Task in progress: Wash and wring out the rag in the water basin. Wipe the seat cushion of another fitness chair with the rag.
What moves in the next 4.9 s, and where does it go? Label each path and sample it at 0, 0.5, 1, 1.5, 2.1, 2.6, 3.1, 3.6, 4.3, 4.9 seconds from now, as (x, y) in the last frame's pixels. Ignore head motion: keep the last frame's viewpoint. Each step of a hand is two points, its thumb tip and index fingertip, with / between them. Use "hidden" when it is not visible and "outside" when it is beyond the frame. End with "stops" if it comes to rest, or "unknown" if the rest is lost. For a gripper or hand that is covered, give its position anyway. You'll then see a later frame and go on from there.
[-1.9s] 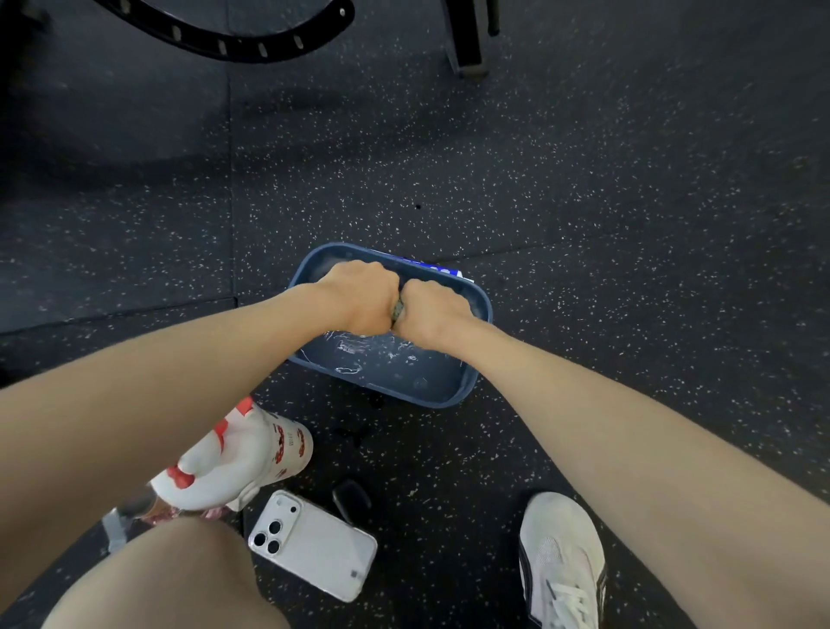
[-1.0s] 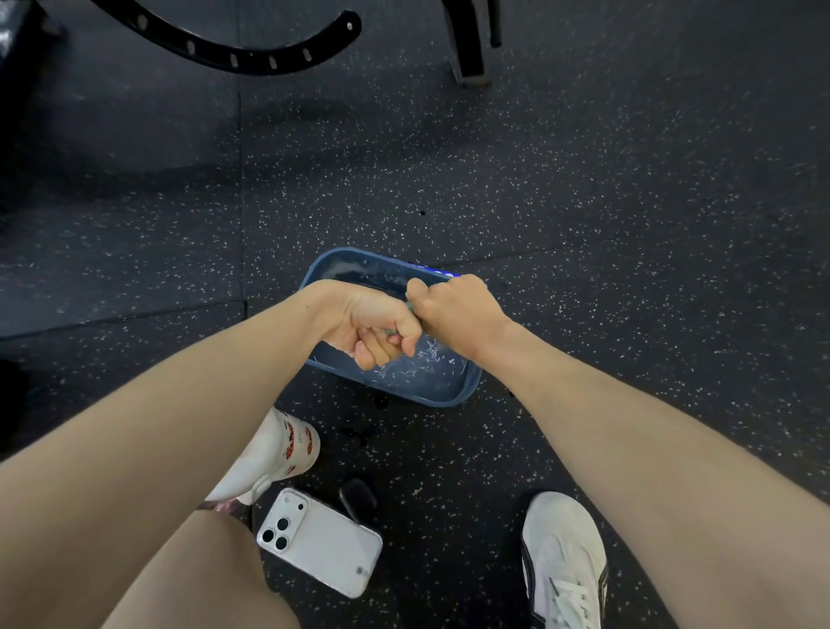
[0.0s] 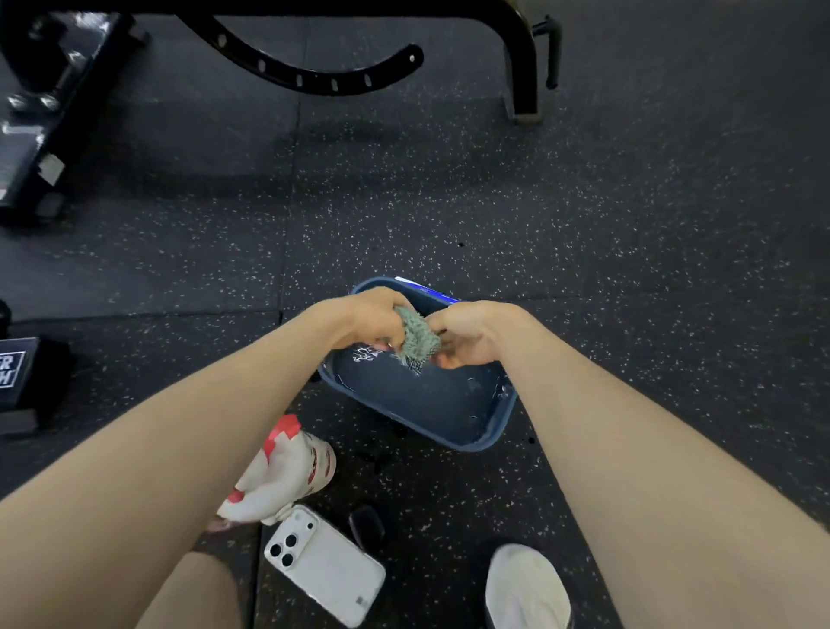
green mesh rag: (416, 337) (455, 302) hidden hidden hidden hidden hidden hidden hidden hidden
left hand: (393, 346)/(418, 325) (437, 299)/(448, 275) unknown
right hand: (419, 337)/(409, 344) (473, 309)/(446, 293) unknown

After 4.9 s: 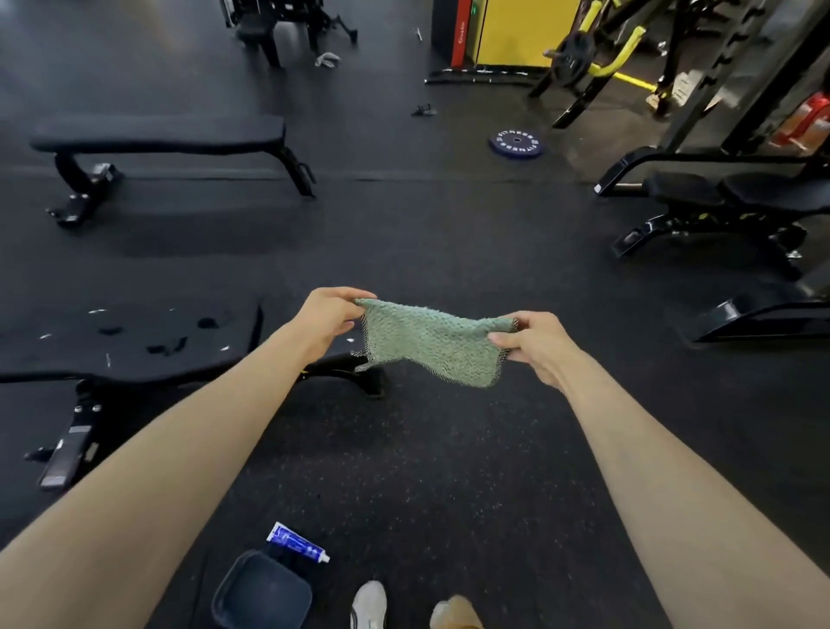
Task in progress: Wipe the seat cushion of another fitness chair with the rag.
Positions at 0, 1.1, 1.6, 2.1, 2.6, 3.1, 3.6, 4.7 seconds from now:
green mesh rag: (432, 341) (381, 289) (347, 262) (346, 237) (358, 219) (359, 245) (348, 282) (378, 301)
left hand: (358, 317)/(374, 302) (335, 260)/(336, 261) (333, 236)/(336, 240) (322, 226)/(319, 230) (347, 210)/(340, 213) (349, 252)/(352, 243) (339, 285)/(339, 278) (376, 313)/(376, 301)
right hand: (490, 345)/(490, 328) (400, 265)/(398, 270) (346, 243)/(339, 253) (356, 223)/(347, 225) (370, 217)/(374, 201) (364, 251)/(365, 242) (362, 285)/(356, 278) (377, 305)/(374, 305)

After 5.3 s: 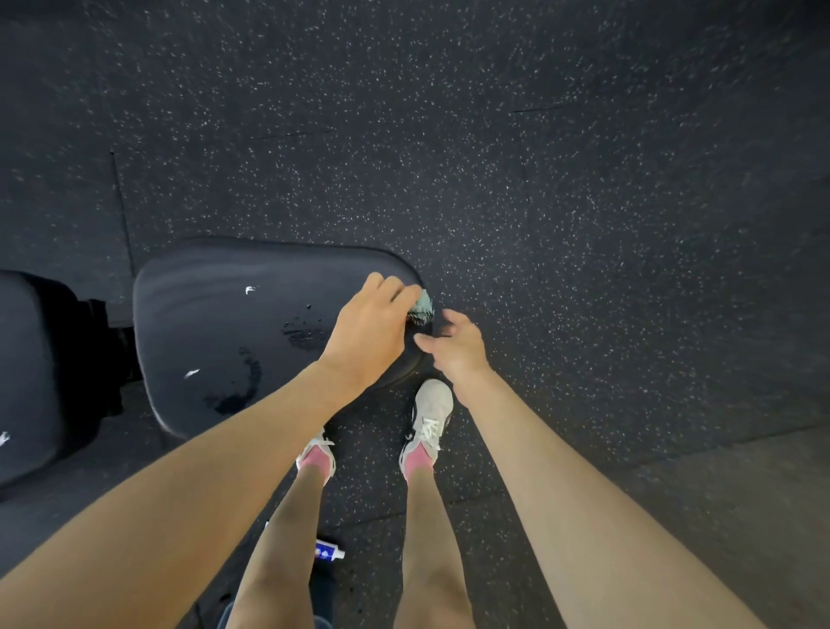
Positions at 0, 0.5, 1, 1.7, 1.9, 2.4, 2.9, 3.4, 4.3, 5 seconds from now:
green mesh rag: (420, 307) (385, 258) (416, 332) (419, 372) (405, 398) (376, 283) (359, 251) (390, 326) (403, 358) (306, 244)
left hand: (389, 329)/(410, 300) (350, 255)/(372, 243) (387, 335)/(417, 314) (383, 392)/(412, 379) (369, 406)/(408, 391) (340, 292)/(373, 265) (327, 248)/(356, 223) (353, 332)/(390, 312) (375, 348)/(410, 332) (280, 246)/(308, 225)
right hand: (413, 341)/(442, 315) (412, 346)/(429, 314) (432, 365)/(432, 330) (437, 378)/(423, 349) (436, 382)/(424, 353) (409, 366)/(421, 353) (405, 370)/(423, 354) (419, 379)/(424, 354) (393, 418)/(401, 386) (358, 415)/(370, 400)

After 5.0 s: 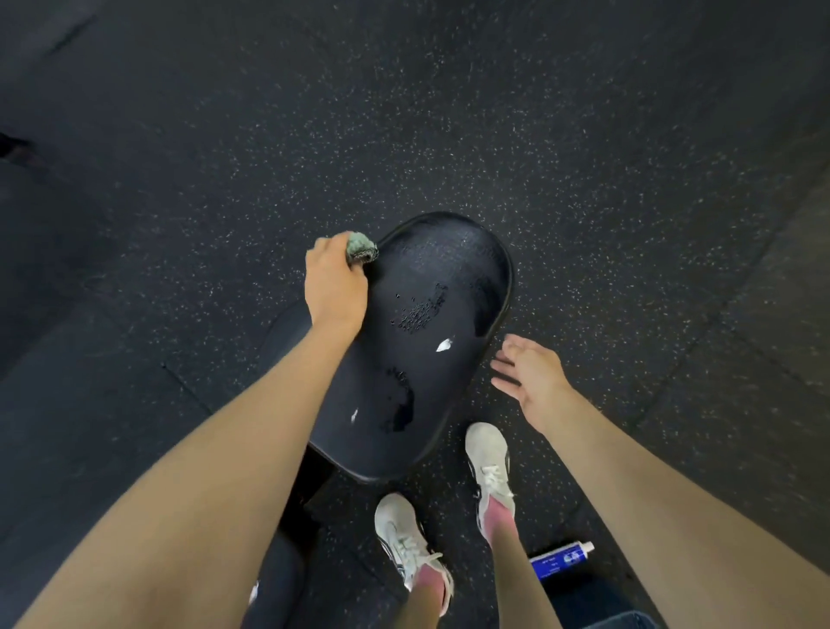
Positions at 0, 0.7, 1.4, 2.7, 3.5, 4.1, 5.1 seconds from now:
green mesh rag: (361, 249) (409, 277) (513, 356) (340, 262) (353, 287) (448, 347) (480, 409)
left hand: (344, 264)/(351, 236) (388, 291)/(405, 264) (489, 360)/(512, 334) (319, 275)/(328, 250) (346, 306)/(353, 278) (421, 359)/(444, 329) (450, 416)/(479, 395)
right hand: (505, 350)/(502, 338) (485, 338)/(490, 326) (519, 335)/(493, 337) (468, 373)/(468, 367) (472, 374)/(476, 364) (470, 371)/(475, 362) (498, 374)/(478, 374)

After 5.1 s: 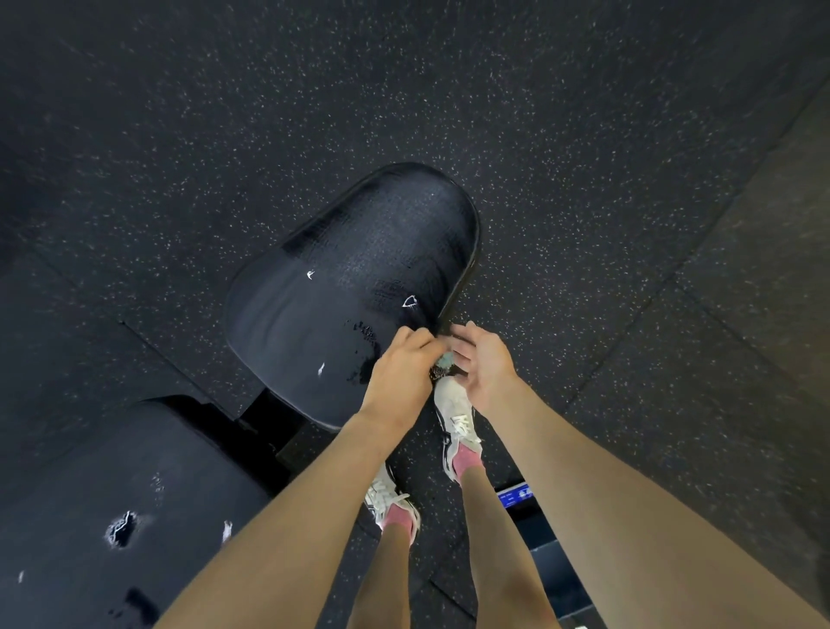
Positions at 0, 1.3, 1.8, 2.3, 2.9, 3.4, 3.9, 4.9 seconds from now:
green mesh rag: (444, 362) (339, 288) (327, 292) (295, 256) (260, 257) (361, 326) (360, 321) (389, 407)
left hand: (414, 368)/(443, 349) (314, 310)/(329, 277) (312, 315)/(322, 281) (266, 274)/(279, 242) (240, 282)/(257, 247) (329, 336)/(364, 311) (336, 347)/(356, 311) (359, 400)/(395, 398)
right hand: (462, 329)/(444, 329) (415, 332)/(441, 332) (404, 322)/(445, 329) (388, 321)/(449, 328) (389, 320)/(450, 328) (392, 332)/(435, 323) (430, 333)/(428, 330) (431, 357)/(421, 358)

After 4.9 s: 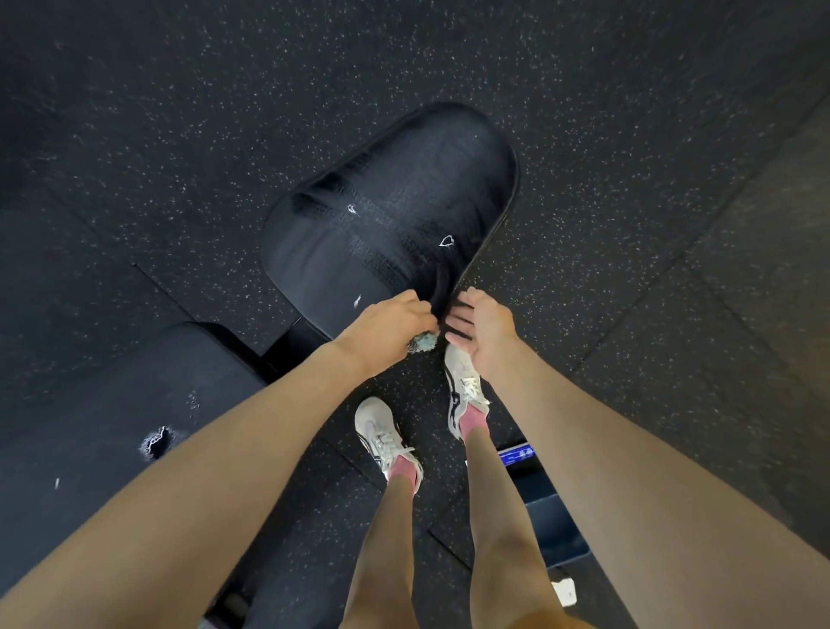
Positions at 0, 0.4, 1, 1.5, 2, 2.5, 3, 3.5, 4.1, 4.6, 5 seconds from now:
green mesh rag: (423, 341) (399, 346) (387, 290) (403, 303) (313, 220) (340, 231) (287, 227) (293, 246) (334, 306) (329, 296) (329, 299)
left hand: (394, 333)/(429, 334) (366, 356)/(397, 330) (352, 314)/(373, 290) (367, 328)/(389, 295) (303, 237)/(303, 213) (310, 246)/(323, 218) (262, 245)/(277, 213) (271, 268)/(286, 233) (308, 325)/(332, 290) (309, 326)/(320, 288) (304, 327)/(323, 289)
right hand: (466, 296)/(453, 300) (443, 327)/(441, 330) (425, 338)/(431, 338) (410, 322)/(446, 265) (381, 303)/(414, 242) (389, 293)/(399, 241) (393, 308)/(412, 256) (372, 320)/(406, 270) (407, 324)/(416, 276) (414, 338)/(423, 294) (431, 330)/(427, 306)

